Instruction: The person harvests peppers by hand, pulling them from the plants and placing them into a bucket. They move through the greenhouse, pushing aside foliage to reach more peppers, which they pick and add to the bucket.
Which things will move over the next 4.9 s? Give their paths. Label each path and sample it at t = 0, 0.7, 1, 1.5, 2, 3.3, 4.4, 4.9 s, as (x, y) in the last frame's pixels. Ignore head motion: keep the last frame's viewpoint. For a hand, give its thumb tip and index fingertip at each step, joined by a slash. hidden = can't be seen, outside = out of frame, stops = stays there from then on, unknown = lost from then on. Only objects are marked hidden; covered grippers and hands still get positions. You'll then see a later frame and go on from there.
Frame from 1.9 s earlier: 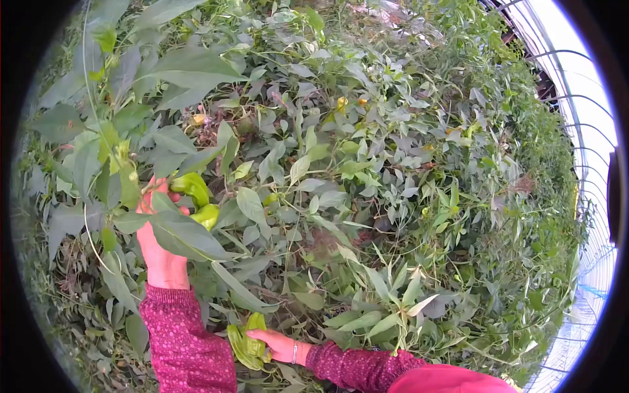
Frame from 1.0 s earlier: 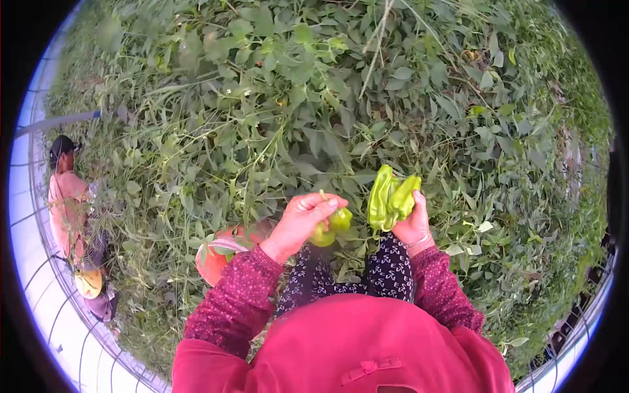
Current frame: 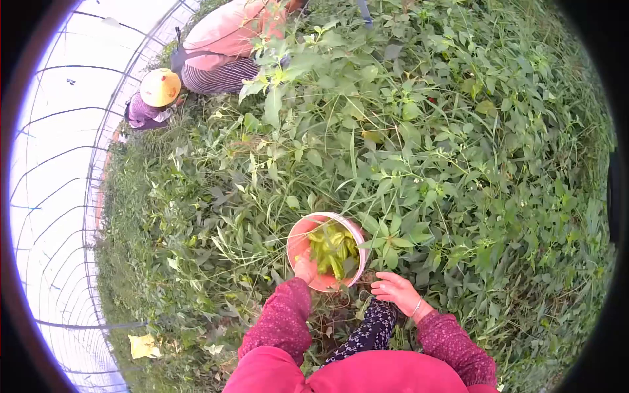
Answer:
left hand: (315, 259)/(311, 251) (331, 288)/(332, 286) (334, 314)/(332, 313) (342, 282)/(344, 282) (319, 293)/(320, 296) (364, 272)/(366, 270) (378, 240)/(366, 231) (421, 298)/(417, 294)
right hand: (383, 286)/(379, 276) (429, 301)/(426, 296) (435, 288)/(433, 283) (436, 295)/(436, 291) (422, 290)/(420, 286) outside (456, 342)/(458, 336) (448, 305)/(448, 296)

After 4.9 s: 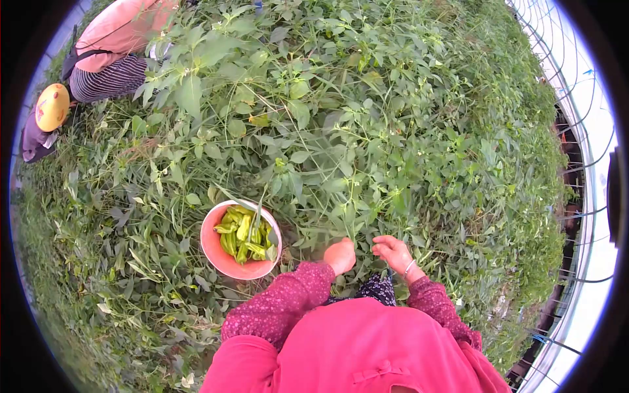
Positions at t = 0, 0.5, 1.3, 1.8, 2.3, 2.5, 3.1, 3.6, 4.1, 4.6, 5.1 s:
left hand: (350, 250)/(345, 248) (355, 268)/(354, 262) (322, 193)/(314, 181) (320, 216)/(315, 201) (319, 220)/(316, 212) (319, 223)/(317, 223) (316, 232)/(319, 226) (305, 170)/(305, 161) (319, 177)/(320, 169) (294, 165)/(298, 156) (284, 166)/(285, 157)
right hand: (378, 247)/(375, 240) (359, 229)/(360, 221) (392, 262)/(391, 257) (348, 179)/(341, 173) (286, 174)/(290, 169) (290, 172)/(294, 167) (304, 194)/(297, 192) (300, 198)/(293, 191) (304, 197)/(297, 193) stops

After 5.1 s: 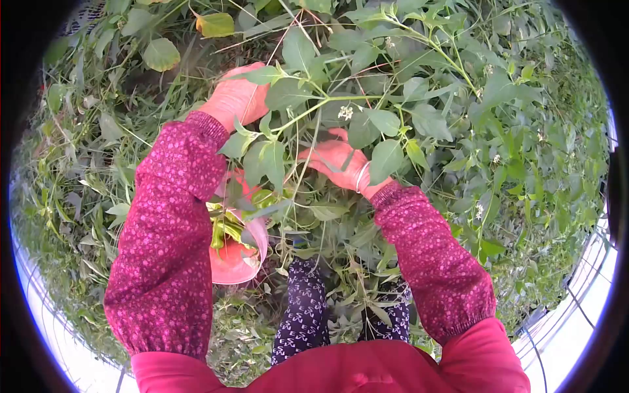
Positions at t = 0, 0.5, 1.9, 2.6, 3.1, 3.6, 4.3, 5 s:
handful of green peppers: hidden (171, 239) (314, 273) (307, 309) (314, 316) (197, 306) hidden hidden
left hand: (266, 110)/(271, 87) (174, 181)/(181, 174) (303, 236)/(312, 222) (307, 287)/(310, 273) (319, 299)/(319, 294) (247, 291)/(237, 287) (285, 261)/(281, 256) (203, 240)/(202, 232)
right hand: (312, 165)/(304, 157) (339, 131)/(324, 129) (328, 167)/(323, 150) (303, 215)/(283, 186) (316, 297)/(330, 283) (349, 282)/(365, 276) (370, 309)/(364, 296) (358, 295)/(355, 287)

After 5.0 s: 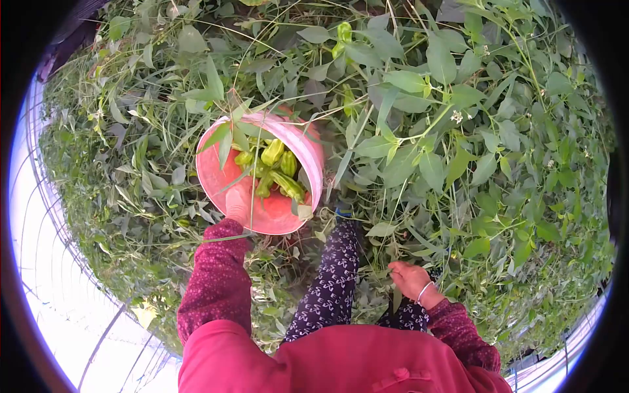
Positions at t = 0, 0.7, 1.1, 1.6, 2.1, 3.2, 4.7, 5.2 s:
left hand: (250, 186)/(250, 177) (237, 149)/(228, 142) (199, 198)/(194, 202) (286, 211)/(288, 201) (326, 234)/(330, 222) (374, 200)/(374, 191) (602, 193)/(605, 188) (574, 198)/(571, 191)
right hand: (394, 276)/(392, 266) (389, 274)/(388, 266) (396, 275)/(394, 267) (457, 278)/(468, 254) (440, 311)/(440, 300) (513, 342)/(516, 332) (528, 267)/(531, 257) (529, 269)/(534, 255)

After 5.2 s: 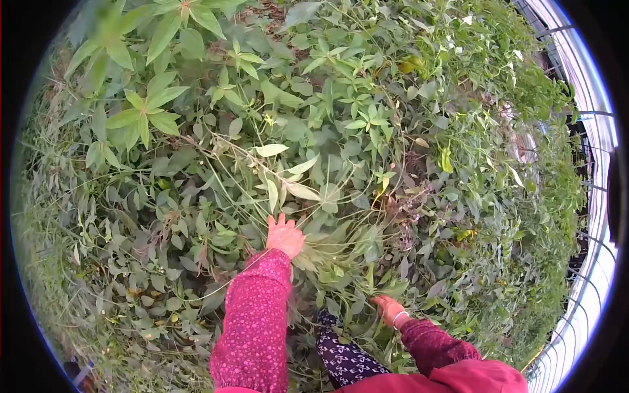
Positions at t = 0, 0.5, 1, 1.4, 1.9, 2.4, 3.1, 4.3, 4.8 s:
light green pepper: hidden hidden hidden hidden hidden (305, 217) hidden (267, 353) (247, 305)
left hand: (300, 239)/(294, 237) (277, 275)/(270, 274) (272, 283)/(269, 281) (274, 282)/(270, 279) (273, 283)/(272, 278) (273, 283)/(271, 277) (267, 286)/(266, 277) (169, 301)/(149, 292) (136, 320)/(118, 315)
right hand: (382, 313)/(371, 298) (384, 295)/(376, 290) (325, 231)/(320, 223) (269, 216)/(269, 215) (267, 216)/(269, 212) (318, 231)/(317, 224) (296, 301)/(299, 296) (252, 341)/(252, 343) (226, 291)/(225, 272)

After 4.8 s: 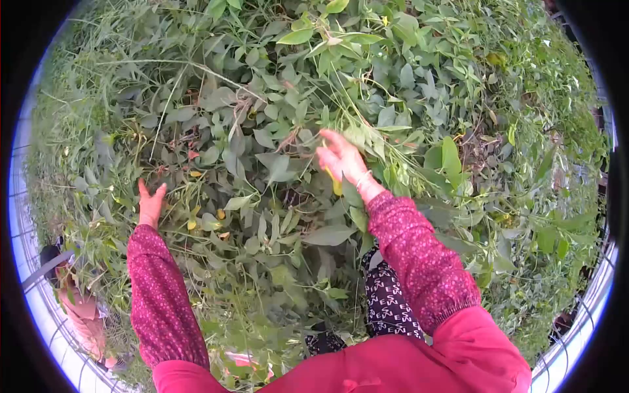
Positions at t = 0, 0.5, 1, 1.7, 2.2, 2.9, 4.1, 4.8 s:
left hand: (165, 186)/(142, 178) (168, 250)/(152, 230) (183, 238)/(173, 221) (178, 253)/(173, 246) (165, 275)/(163, 267) (180, 269)/(173, 254) (197, 268)/(195, 266) (191, 238)/(189, 226)
right hand: (321, 153)/(324, 137) (407, 129)/(410, 106) (411, 131)/(405, 119) (414, 129)/(410, 113) (414, 132)/(410, 113) (426, 110)/(424, 84) (433, 175)/(431, 171) (333, 85)/(336, 79)

